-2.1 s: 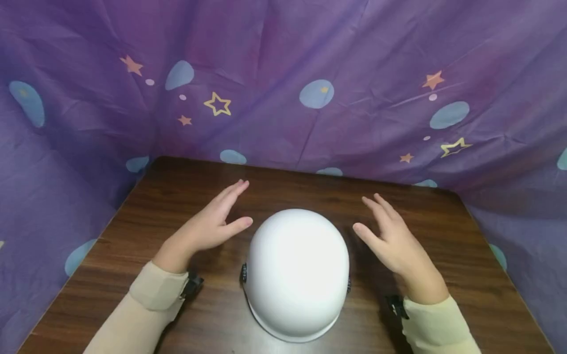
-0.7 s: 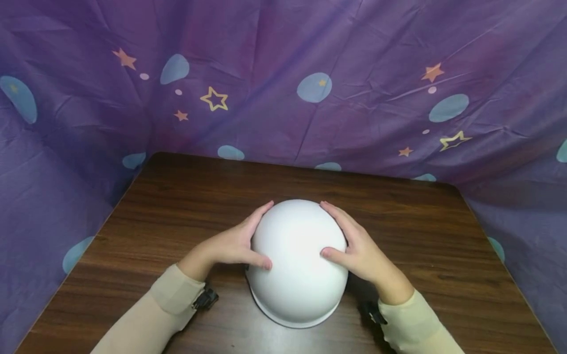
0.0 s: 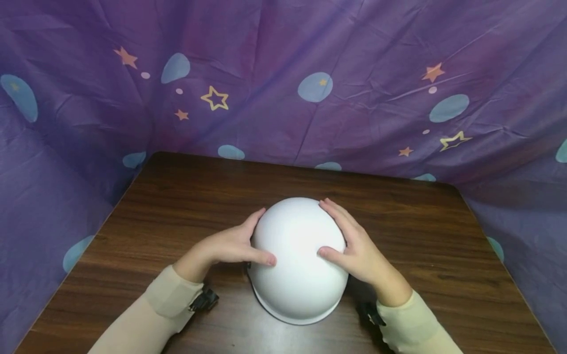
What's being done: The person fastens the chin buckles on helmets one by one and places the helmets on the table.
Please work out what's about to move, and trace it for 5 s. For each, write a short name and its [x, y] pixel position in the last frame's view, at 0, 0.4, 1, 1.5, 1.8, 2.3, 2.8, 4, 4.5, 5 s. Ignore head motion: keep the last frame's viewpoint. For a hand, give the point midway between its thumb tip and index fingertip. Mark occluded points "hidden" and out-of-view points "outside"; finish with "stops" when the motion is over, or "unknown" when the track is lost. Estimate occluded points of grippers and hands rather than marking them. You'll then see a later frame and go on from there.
white helmet with chin strap: [298, 260] [300, 252] [301, 244] [302, 239] [304, 237] [306, 237] [311, 242] [307, 240] stops
left hand: [278, 228] [282, 222] [285, 219] [289, 219] [294, 221] [303, 231] [315, 252] [278, 232] [278, 238] [280, 238]
right hand: [327, 224] [329, 223] [332, 220] [332, 222] [333, 223] [330, 228] [329, 240] [335, 236] stops

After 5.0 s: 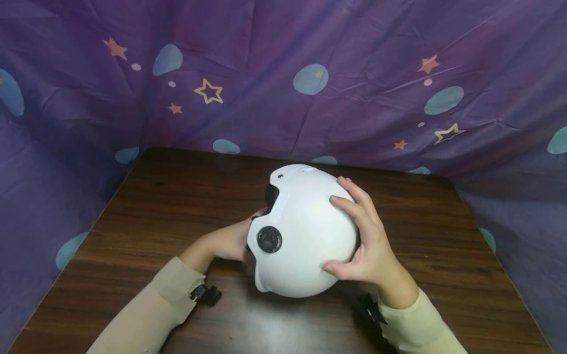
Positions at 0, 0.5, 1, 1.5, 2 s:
left hand: [277, 233] [278, 236] [280, 236] [282, 238] [286, 241]

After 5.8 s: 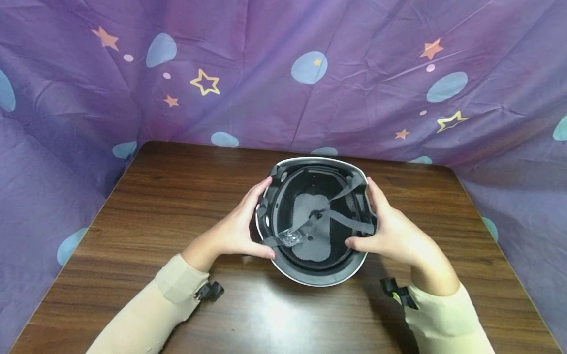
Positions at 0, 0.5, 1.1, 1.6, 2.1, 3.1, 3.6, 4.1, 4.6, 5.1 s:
left hand: [281, 215] [280, 215] [274, 198] [272, 190] [271, 196] [259, 192] [247, 183] [253, 189] [269, 194] [285, 205]
right hand: [363, 207] [362, 198] [289, 237] [279, 252] [283, 261] [284, 237] [285, 234] [287, 229] [304, 212] [312, 206]

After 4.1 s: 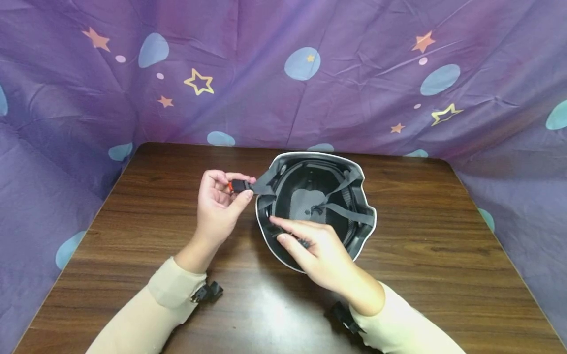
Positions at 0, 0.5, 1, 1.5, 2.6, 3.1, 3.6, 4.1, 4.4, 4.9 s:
white helmet with chin strap: [315, 211] [314, 212] [315, 211] [316, 211] [316, 212] [315, 211] [316, 212] [306, 203] stops
left hand: [249, 187] [265, 191] [282, 202] [280, 211] [284, 214] [286, 216] [287, 215] [287, 212] [285, 209] [272, 190]
right hand: [284, 225] [300, 208] [308, 202] [312, 206] [308, 207] [305, 211] [303, 211] [328, 192] [339, 183] [327, 187]

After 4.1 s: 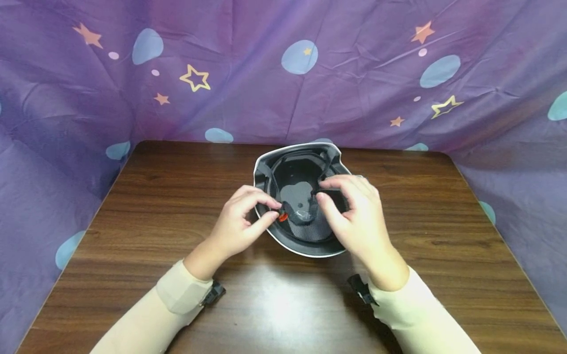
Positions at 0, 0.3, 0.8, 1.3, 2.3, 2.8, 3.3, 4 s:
white helmet with chin strap: [305, 200] [308, 203] [304, 203] [300, 202] [282, 202] [277, 203] [284, 208] [290, 211]
left hand: [286, 209] [284, 206] [271, 187] [268, 189] [253, 182] [257, 186] [271, 193] [271, 194]
right hand: [327, 188] [338, 178] [326, 182] [324, 185] [310, 201] [311, 198] [314, 195] [312, 202]

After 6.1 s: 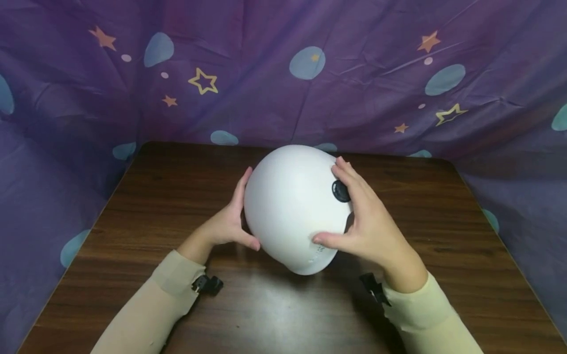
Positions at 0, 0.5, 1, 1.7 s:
left hand: [263, 199] [265, 199] [268, 198] [279, 204]
right hand: [329, 199] [329, 211] [329, 216] [329, 218]

